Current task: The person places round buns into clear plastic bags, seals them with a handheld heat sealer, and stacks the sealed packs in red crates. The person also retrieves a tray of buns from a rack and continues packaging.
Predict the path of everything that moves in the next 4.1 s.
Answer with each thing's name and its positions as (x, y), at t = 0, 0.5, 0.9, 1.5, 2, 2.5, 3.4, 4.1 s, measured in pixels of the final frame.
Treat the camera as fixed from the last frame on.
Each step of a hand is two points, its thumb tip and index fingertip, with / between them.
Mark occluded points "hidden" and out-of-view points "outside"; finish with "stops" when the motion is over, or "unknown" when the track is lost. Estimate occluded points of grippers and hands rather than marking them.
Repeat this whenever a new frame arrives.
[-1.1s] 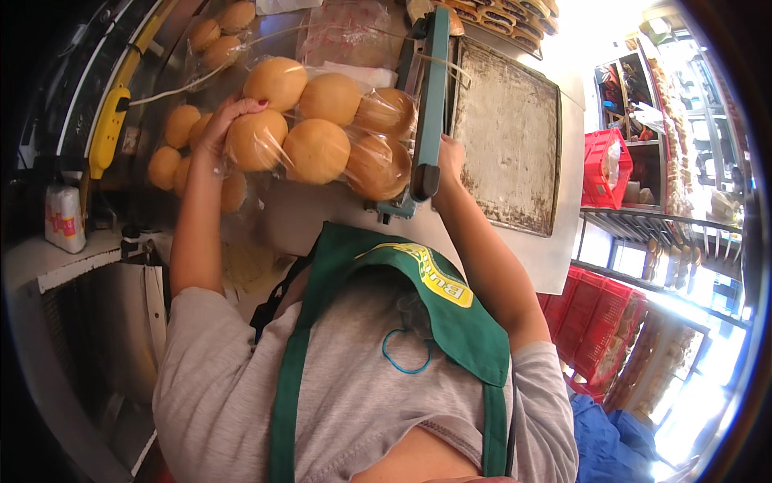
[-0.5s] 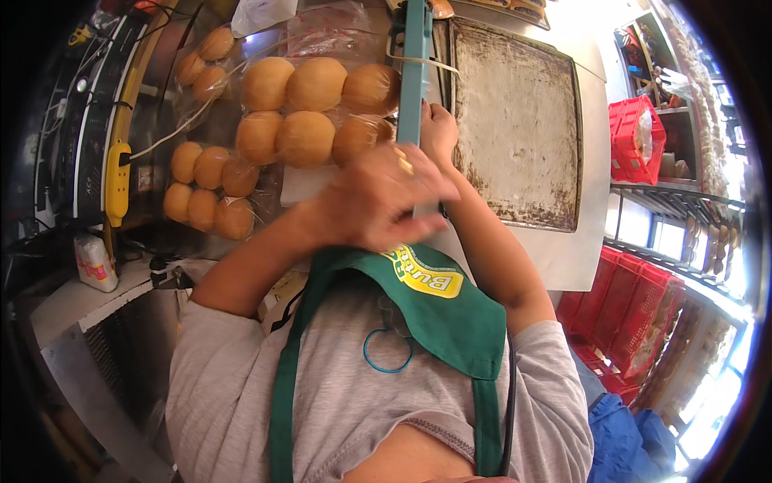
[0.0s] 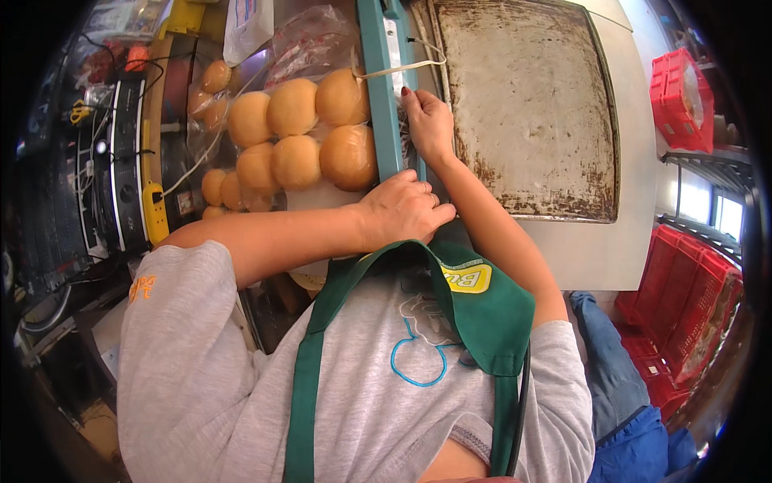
clear bag of six buns: (297, 133) (294, 134) (293, 136) (318, 119) (310, 125) (281, 131) (229, 197) (250, 184)
teal heat sealer: (391, 106) (381, 109) (379, 109) (421, 69) (427, 94) (421, 80) stops
left hand: (429, 229)/(432, 218) (425, 233)/(427, 222) (422, 230)/(424, 224) (448, 202)/(444, 196) (285, 176)/(301, 177) (231, 161)/(236, 146) (264, 155)/(249, 148) (209, 152)/(193, 152)
right hand: (404, 90)/(409, 109) (410, 87)/(405, 114) (412, 88)/(409, 114) (424, 107)/(422, 115) (374, 167)/(372, 144) (387, 181)/(367, 169) stops

